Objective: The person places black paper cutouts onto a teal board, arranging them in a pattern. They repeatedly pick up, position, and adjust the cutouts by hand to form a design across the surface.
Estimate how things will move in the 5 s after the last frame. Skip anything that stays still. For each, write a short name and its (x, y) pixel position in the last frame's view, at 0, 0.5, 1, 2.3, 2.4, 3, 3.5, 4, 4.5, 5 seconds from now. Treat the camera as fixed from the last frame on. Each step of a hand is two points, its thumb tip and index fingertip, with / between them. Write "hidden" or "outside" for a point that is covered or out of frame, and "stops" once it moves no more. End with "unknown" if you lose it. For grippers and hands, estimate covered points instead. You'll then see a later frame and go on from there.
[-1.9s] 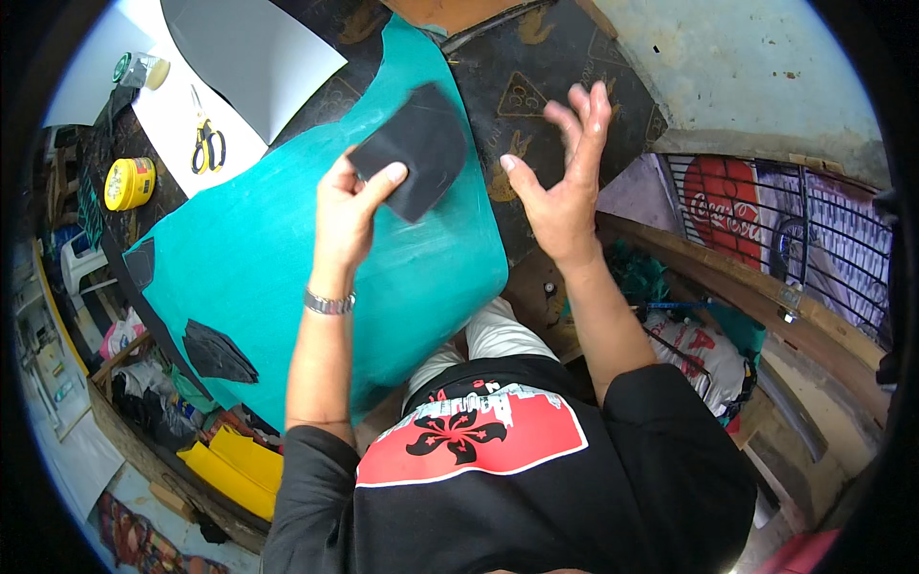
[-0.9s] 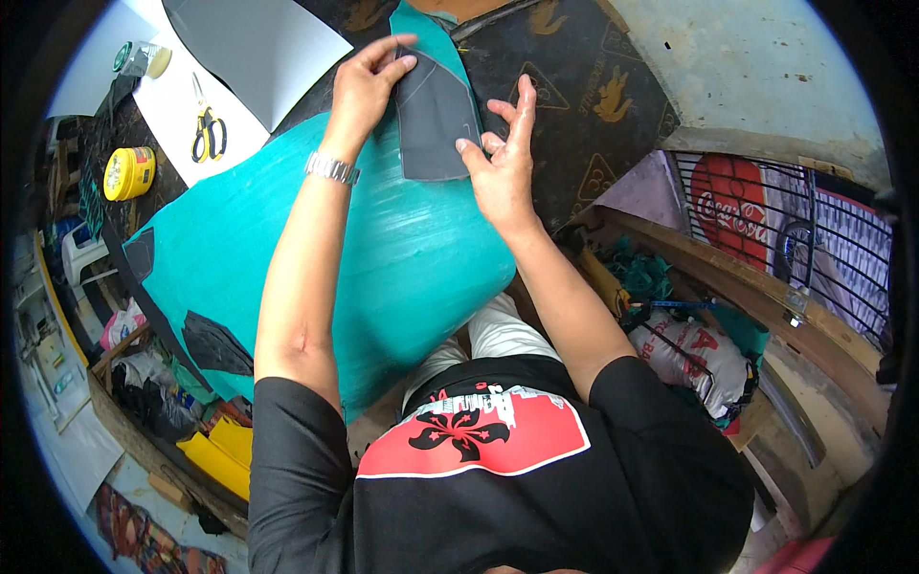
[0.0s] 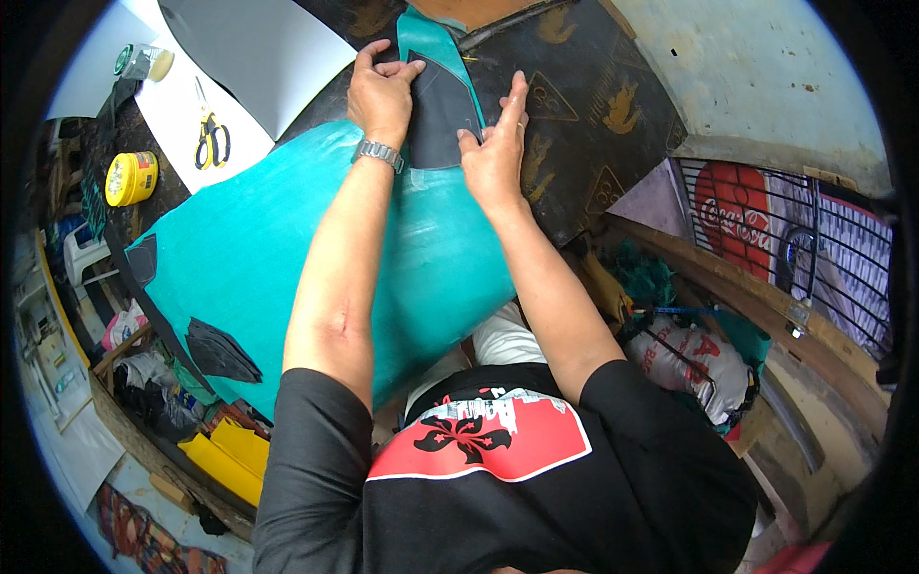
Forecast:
left hand: (422, 64)/(386, 47) (427, 65)/(361, 31) (480, 198)/(454, 139) (525, 178)/(477, 124) (522, 174)/(481, 120) (234, 356)/(224, 344) (237, 358)/(230, 351) (222, 336)/(217, 334) (225, 348)/(210, 342) (230, 347)/(187, 338)
right hand: (462, 132)/(522, 75) (465, 135)/(509, 65) (506, 81)/(572, 41) (399, 47)/(381, 14) (401, 45)/(388, 5) (277, 355)/(232, 341) (252, 364)/(209, 349) (249, 353)/(208, 326) (224, 358)/(173, 342) (226, 360)/(174, 341)

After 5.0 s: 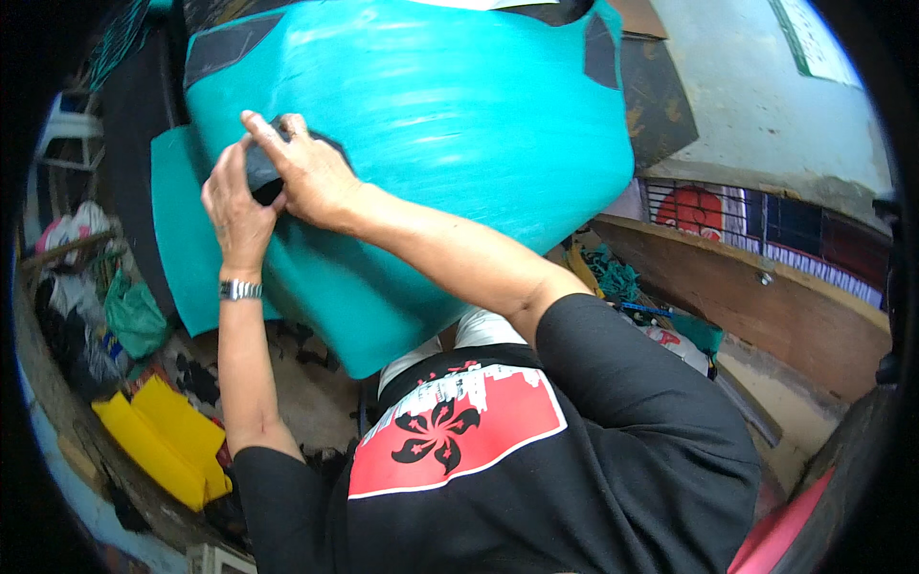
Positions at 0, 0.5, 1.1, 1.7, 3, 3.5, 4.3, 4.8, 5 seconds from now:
black cutout: (267, 161) (499, 78) (542, 82) (553, 68) stops
left hand: (289, 184)/(249, 135) (292, 184)/(297, 179) (538, 66)/(523, 37) (536, 47)/(515, 16) (538, 49)/(525, 16) (554, 91)/(561, 60) (549, 116)/(557, 68) (539, 126)/(561, 76) (537, 135)/(559, 83)
right hand: (286, 190)/(253, 109) (518, 55)/(580, 1) (561, 103)/(595, 80) (566, 89)/(601, 62) (575, 84)/(623, 63) (599, 94)/(647, 71) (577, 93)/(617, 63) (594, 108)/(625, 83) (621, 88)/(663, 62)

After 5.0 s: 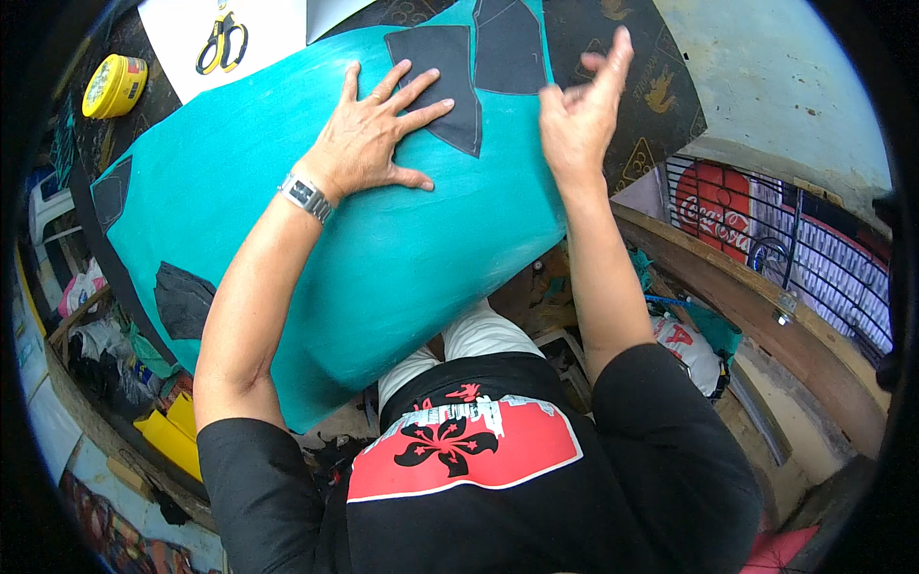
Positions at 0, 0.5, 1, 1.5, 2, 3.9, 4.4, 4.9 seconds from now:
black cutout: (442, 80) (442, 80) (434, 69) (422, 91) stops
left hand: (428, 186)/(450, 101) (442, 172)/(449, 102) (430, 128)/(429, 111) (441, 167)/(428, 126) (473, 214)/(461, 151) (482, 203)/(468, 154) (490, 203)/(473, 154) (196, 334)/(178, 326)
right hand: (547, 88)/(616, 31) (500, 120)/(464, 84) (472, 101)/(469, 36) (508, 148)/(464, 106) (417, 33)/outside (404, 7)/outside (395, 28)/outside (262, 232)/(217, 219)

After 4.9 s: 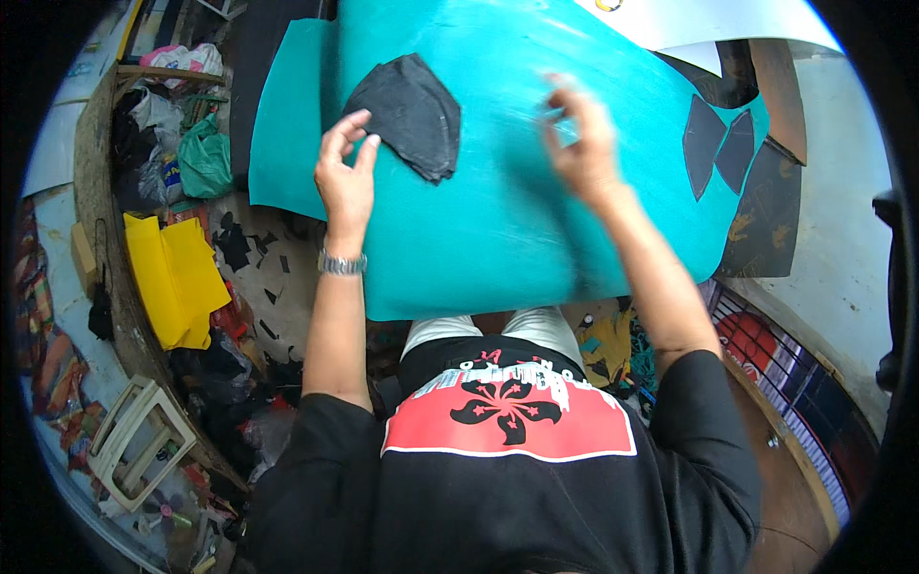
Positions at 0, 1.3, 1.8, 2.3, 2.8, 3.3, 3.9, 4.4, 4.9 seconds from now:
black cutout: (409, 115) (630, 108) (629, 140) (658, 105) (656, 106) (658, 107) (659, 108) stops
left hand: (381, 136)/(369, 112) (410, 80)/(400, 72) (568, 93)/(567, 92) (655, 81)/(653, 72) (635, 74)/(627, 49) (639, 74)/(626, 40) (642, 80)/(631, 49) (647, 81)/(656, 42) (655, 146)/(671, 103)
right hand: (556, 117)/(557, 76) (647, 101)/(686, 75) (651, 145)/(675, 101) (650, 159)/(695, 145) (659, 159)/(700, 148) (654, 159)/(692, 150) (656, 161)/(692, 155) (653, 160)/(694, 154) (652, 162)/(703, 153)

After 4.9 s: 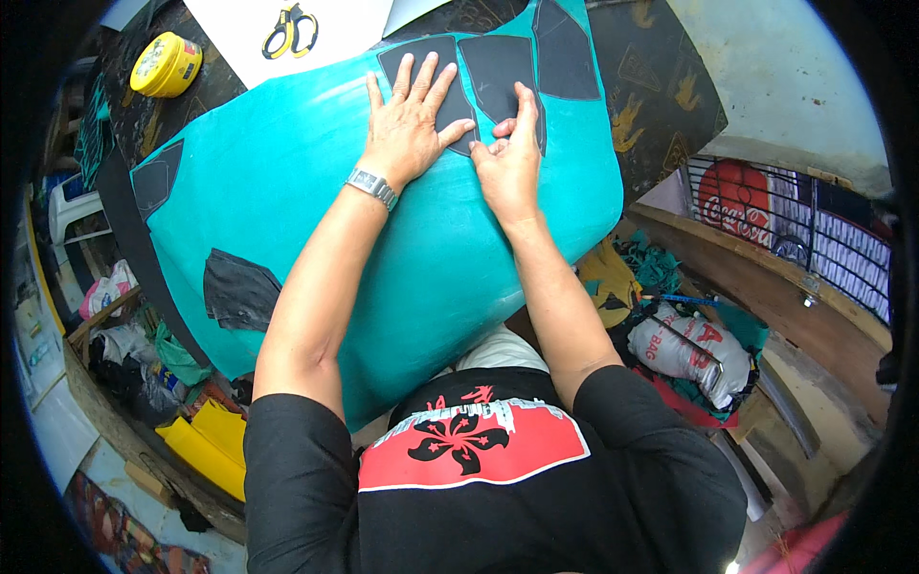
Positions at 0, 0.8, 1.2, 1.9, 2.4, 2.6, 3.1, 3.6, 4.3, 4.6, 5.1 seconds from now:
black cutout: (238, 290) (238, 290) (238, 290) (228, 295) (316, 201) (311, 237) (354, 120) (357, 108) stops
left hand: (471, 123)/(453, 65) (510, 223)/(481, 151) (302, 299)/(288, 287) (280, 319)/(265, 311) (263, 289)/(259, 283) (278, 206)/(307, 187) (334, 100)/(325, 89) (332, 88)/(306, 76) (336, 92)/(306, 74) (337, 93)/(306, 69) (378, 122)/(366, 80)
right hand: (476, 146)/(523, 88) (367, 52)/(341, 40) (296, 244)/(252, 223) (258, 310)/(208, 299) (296, 170)/(301, 42) (328, 214)/(361, 93) (390, 155)/(436, 77) (390, 148)/(419, 76) stops

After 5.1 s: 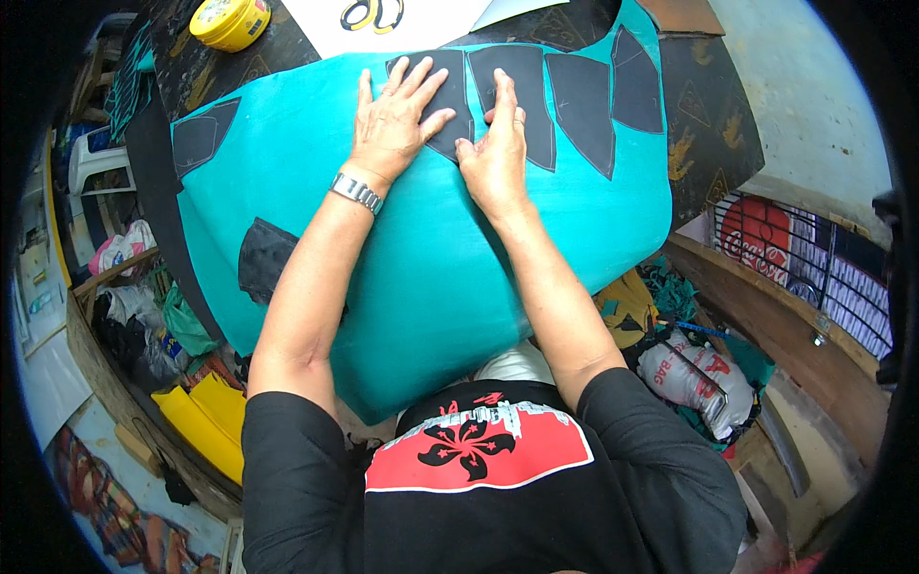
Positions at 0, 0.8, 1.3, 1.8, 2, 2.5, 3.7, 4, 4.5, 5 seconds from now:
black cutout: (441, 98) (416, 126) stops
left hand: (450, 114)/(444, 70) (484, 217)/(458, 150) (481, 207)/(458, 154) (292, 314)/(278, 305) (298, 311)/(286, 303) (295, 303)/(287, 296) (303, 288)/(290, 285) (302, 285)/(285, 283) (299, 285)/(278, 280) (306, 281)/(286, 274)
right hand: (466, 141)/(505, 73) (380, 75)/(349, 45) (389, 74)/(392, 32) (310, 299)/(259, 280) (308, 287)/(262, 258) (300, 286)/(258, 257) (314, 281)/(270, 248) (310, 286)/(263, 257) (313, 284)/(266, 250) (315, 257)/(262, 216)

